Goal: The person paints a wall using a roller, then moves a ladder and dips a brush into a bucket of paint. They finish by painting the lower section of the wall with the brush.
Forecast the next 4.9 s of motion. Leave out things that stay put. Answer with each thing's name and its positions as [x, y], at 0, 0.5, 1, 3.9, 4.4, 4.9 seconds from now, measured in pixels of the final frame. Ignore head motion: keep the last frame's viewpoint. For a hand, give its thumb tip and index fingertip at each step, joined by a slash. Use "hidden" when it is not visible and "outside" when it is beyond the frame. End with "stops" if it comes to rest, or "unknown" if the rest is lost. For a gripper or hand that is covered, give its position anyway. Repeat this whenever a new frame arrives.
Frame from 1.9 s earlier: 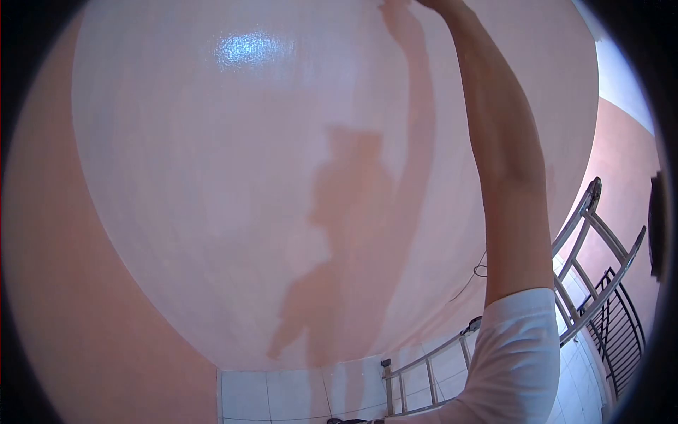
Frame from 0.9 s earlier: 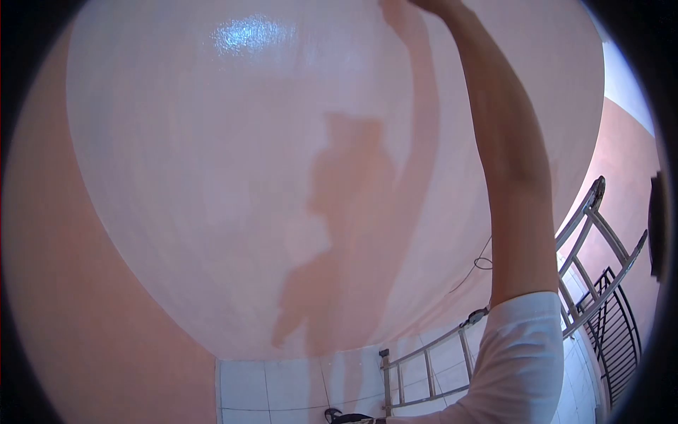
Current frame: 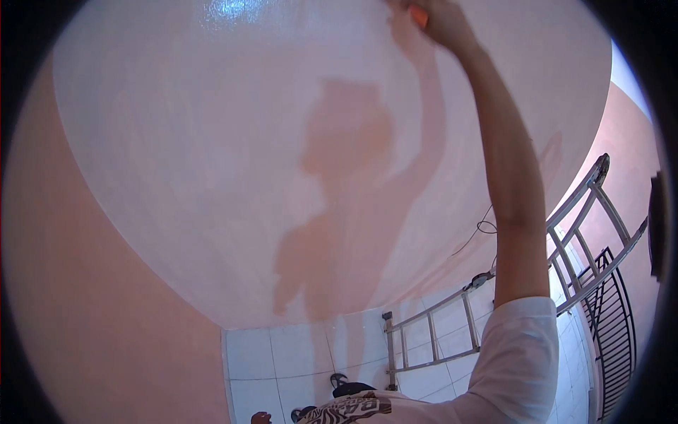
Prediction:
paintbrush with orange handle: [411, 8] [367, 183] [351, 195] hidden hidden [157, 123]
left hand: [273, 423]/[268, 418] [261, 415]/[260, 413] outside/[263, 423] unknown
right hand: [413, 18]/[407, 12] [383, 193]/[375, 191] [355, 221]/[353, 213] unknown

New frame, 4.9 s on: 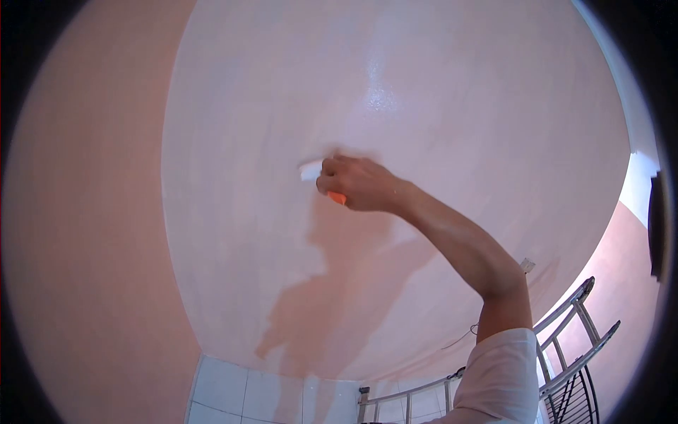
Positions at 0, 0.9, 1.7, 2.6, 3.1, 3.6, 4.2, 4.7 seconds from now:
paintbrush with orange handle: [320, 177] [321, 191] [290, 207] [281, 276] [279, 301] [347, 213] [380, 211] [317, 313]
right hand: [338, 189]/[333, 190] [331, 203]/[320, 196] [296, 218]/[297, 214] [342, 80]/[338, 71] [284, 309]/[282, 306] [348, 237]/[347, 227] [380, 224]/[377, 214] [321, 323]/[320, 322]

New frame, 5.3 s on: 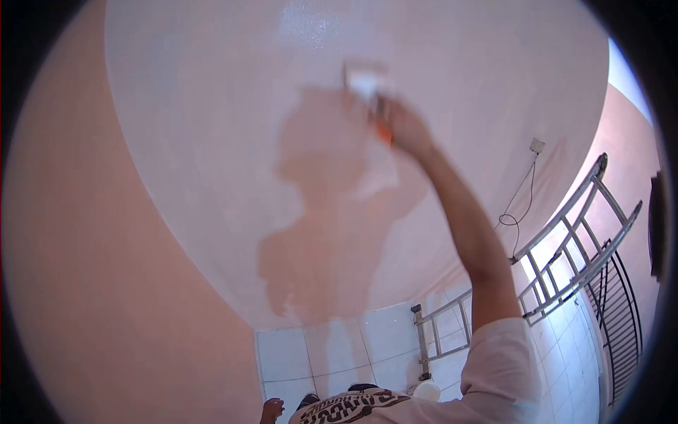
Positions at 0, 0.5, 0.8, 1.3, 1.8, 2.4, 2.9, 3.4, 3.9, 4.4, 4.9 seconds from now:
paintbrush with orange handle: [371, 95] [371, 52] outside [383, 113] outside [423, 24] [402, 146] [411, 107] [418, 65] [373, 200] [408, 200]
left hand: [282, 401]/[282, 402] [266, 401]/[261, 398] [270, 384]/[265, 383] [285, 376]/[280, 375] [287, 370]/[281, 369] [278, 391]/[272, 387] [283, 393]/[277, 389] [290, 395]/[286, 389] [277, 392]/[275, 389] [286, 390]/[285, 390] [265, 398]/[265, 397]
right hand: [377, 119]/[370, 104] [386, 73]/[380, 62] outside [400, 132]/[390, 129] outside [436, 42]/[428, 34] [418, 153]/[411, 152] outside [435, 86]/[426, 79] [377, 228]/[374, 224] [422, 215]/[419, 210]

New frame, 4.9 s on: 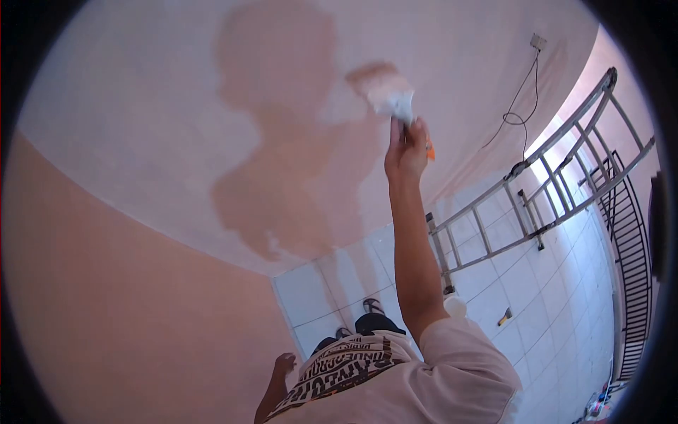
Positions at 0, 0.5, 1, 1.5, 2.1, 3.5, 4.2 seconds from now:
paintbrush with orange handle: [398, 107] [360, 197] [384, 75] [370, 133] [366, 196] [366, 171] [367, 166]
left hand: [295, 356]/[295, 353] [274, 355]/[273, 354] [280, 312]/[279, 310] [272, 303]/[273, 314] [276, 307]/[276, 318] [295, 331]/[290, 335] [287, 313]/[282, 323]
right hand: [421, 124]/[416, 118] [366, 196]/[369, 196] [402, 85]/[402, 82] [377, 131]/[378, 133] [373, 191]/[373, 190] [374, 169]/[373, 170] [375, 165]/[375, 164]

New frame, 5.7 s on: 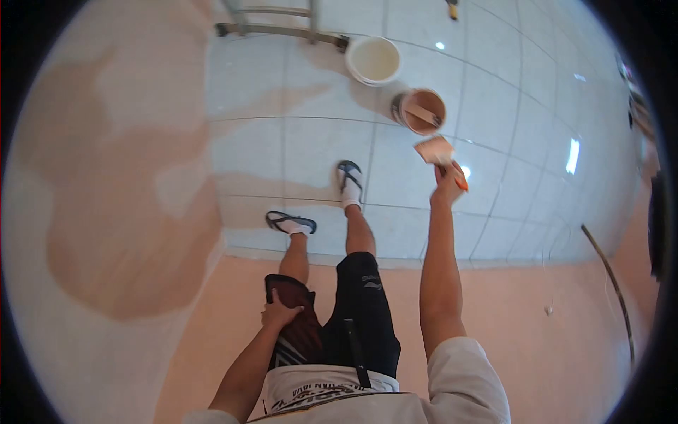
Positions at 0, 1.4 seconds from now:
paintbrush with orange handle: [443, 161] [425, 112]
left hand: [303, 310]/[271, 288] [308, 296]/[276, 274]
right hand: [450, 163]/[452, 160] [429, 111]/[429, 109]

